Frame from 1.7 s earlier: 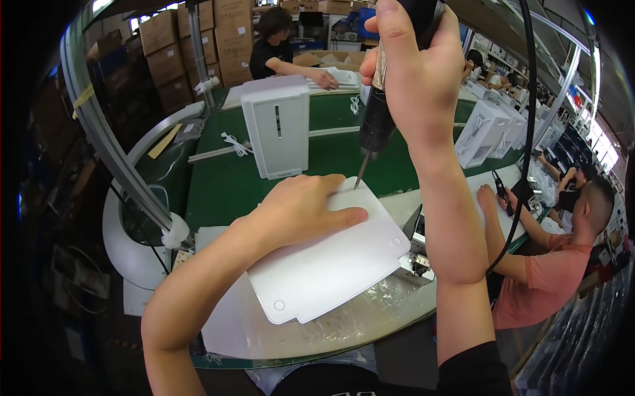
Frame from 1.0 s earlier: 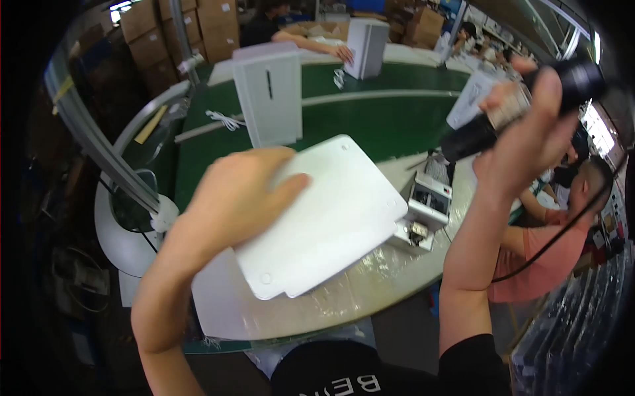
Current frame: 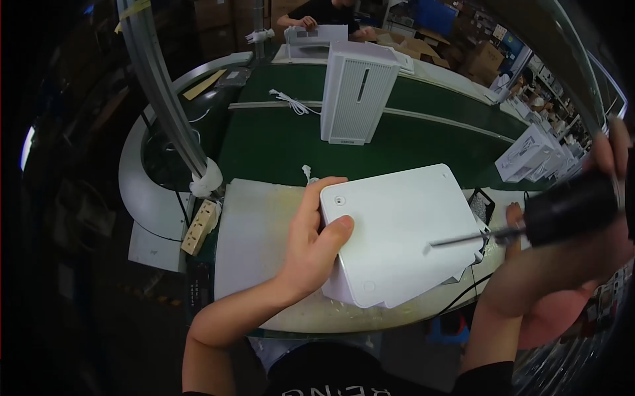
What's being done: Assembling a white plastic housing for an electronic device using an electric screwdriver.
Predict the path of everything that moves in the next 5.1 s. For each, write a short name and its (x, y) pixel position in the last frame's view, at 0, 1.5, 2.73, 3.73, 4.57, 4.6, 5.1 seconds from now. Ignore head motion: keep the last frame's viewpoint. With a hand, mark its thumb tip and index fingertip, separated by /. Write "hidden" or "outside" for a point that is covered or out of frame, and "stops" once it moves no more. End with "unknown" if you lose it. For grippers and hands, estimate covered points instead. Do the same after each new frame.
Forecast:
black electric screwdriver: (561, 213) (487, 73) (494, 79) (476, 73) (393, 24) (392, 27) (494, 58)
white plastic housing with cord: (397, 238) (396, 240) (387, 239) (383, 242) (384, 237) stops
left hand: (346, 220)/(342, 181) (348, 224)/(345, 196) (339, 204)/(346, 196) (327, 206)/(339, 197) (325, 207)/(334, 184) (323, 206)/(334, 183) (309, 205)/(332, 192)

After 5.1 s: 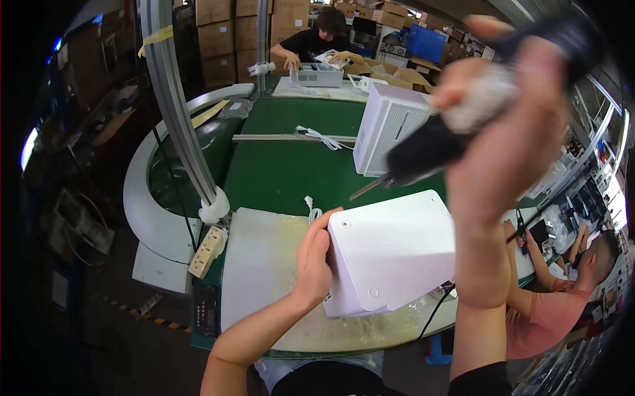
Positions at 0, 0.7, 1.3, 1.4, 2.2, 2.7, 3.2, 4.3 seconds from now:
black electric screwdriver: (481, 104) (510, 279) (509, 267) (514, 258) (378, 174) (365, 171) (490, 228) (398, 245)
white plastic housing with cord: (389, 255) (358, 284) (345, 273) (340, 273) (326, 279) (324, 281) (339, 275) (348, 287)
left hand: (323, 230)/(342, 217) (277, 242)/(283, 243) (339, 258)/(332, 233) (331, 262)/(322, 237) (337, 267)/(327, 243) (337, 267)/(327, 243) (268, 248)/(268, 237) (298, 296)/(290, 277)
right hand: (558, 55)/(505, 36) (515, 272)/(530, 271) (523, 258)/(530, 241) (539, 250)/(541, 225) (376, 169)/(393, 135) (355, 176)/(368, 150) (502, 221)/(514, 193) (443, 231)/(430, 152)

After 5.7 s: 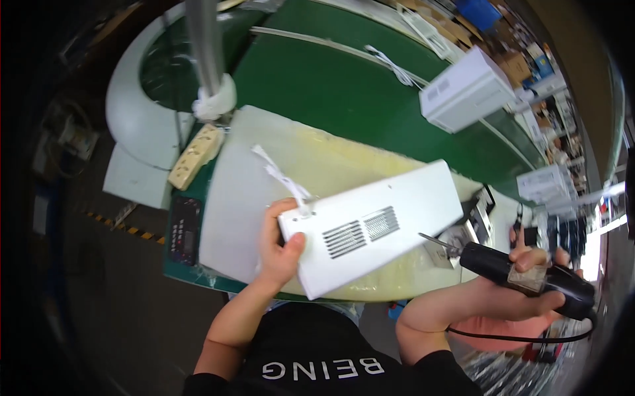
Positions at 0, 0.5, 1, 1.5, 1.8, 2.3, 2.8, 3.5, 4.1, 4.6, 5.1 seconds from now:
black electric screwdriver: (524, 277) (498, 272) (511, 274) (414, 218) (405, 215) (384, 202) (353, 206) (348, 197) (517, 257) (498, 244) (498, 218)
white plastic housing with cord: (369, 226) (372, 221) (368, 227) (350, 240) (350, 239) (351, 232) (345, 230) (348, 239) (362, 230) (339, 184) (315, 53)
left hand: (300, 233)/(292, 206) (280, 231)/(271, 201) (298, 233)/(291, 206) (311, 235)/(302, 205) (312, 234)/(304, 206) (315, 240)/(305, 210) (315, 240)/(304, 211) (313, 239)/(304, 210) (298, 242)/(290, 207) (280, 241)/(262, 211) (255, 38)/(260, 50)
right hand: (562, 299)/(563, 247) (509, 268)/(516, 272) (556, 301)/(575, 254) (516, 285)/(516, 101) (502, 304)/(528, 95) (486, 242)/(461, 101) (341, 278)/(471, 82) (381, 288)/(451, 63) (573, 264)/(565, 222) (523, 249)/(530, 209) (512, 227)/(513, 191)

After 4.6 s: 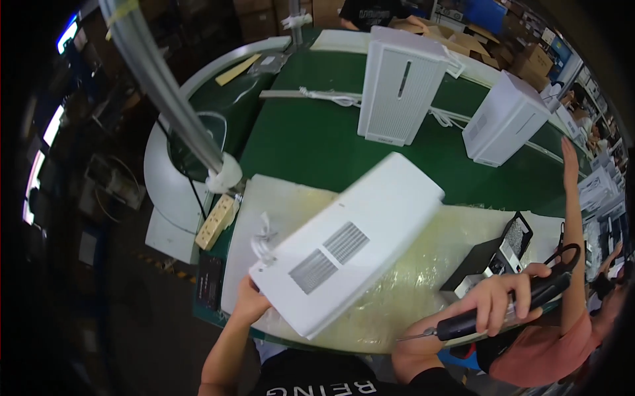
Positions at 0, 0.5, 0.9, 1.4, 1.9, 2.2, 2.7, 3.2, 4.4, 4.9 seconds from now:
black electric screwdriver: (501, 308) (510, 272) (495, 254) (504, 253) (507, 256) (514, 263) (521, 328) (533, 312) (504, 253) (485, 237)
white plastic housing with cord: (347, 243) (296, 123) (327, 94) (364, 100) stops
white plastic housing with cord: (400, 87) (400, 87) (400, 87) (400, 92) (398, 95) (396, 131) (325, 233) (283, 288) (329, 301) (328, 307)
left hand: (285, 296)/(272, 270) (231, 127)/(246, 130) (293, 59)/(295, 65) (423, 61)/(418, 44) (448, 67)/(428, 62) (453, 81)/(421, 93) (256, 230)/(271, 221) (200, 242)/(213, 258) (381, 292)/(377, 251) (382, 294)/(377, 250)
right hand: (536, 311)/(546, 260) (530, 279)/(532, 233) (517, 257)/(516, 219) (516, 259)/(518, 225) (520, 263)/(522, 227) (525, 272)/(526, 235) (520, 351)/(537, 321) (542, 311)/(563, 293) (529, 258)/(565, 192) (485, 248)/(533, 176)

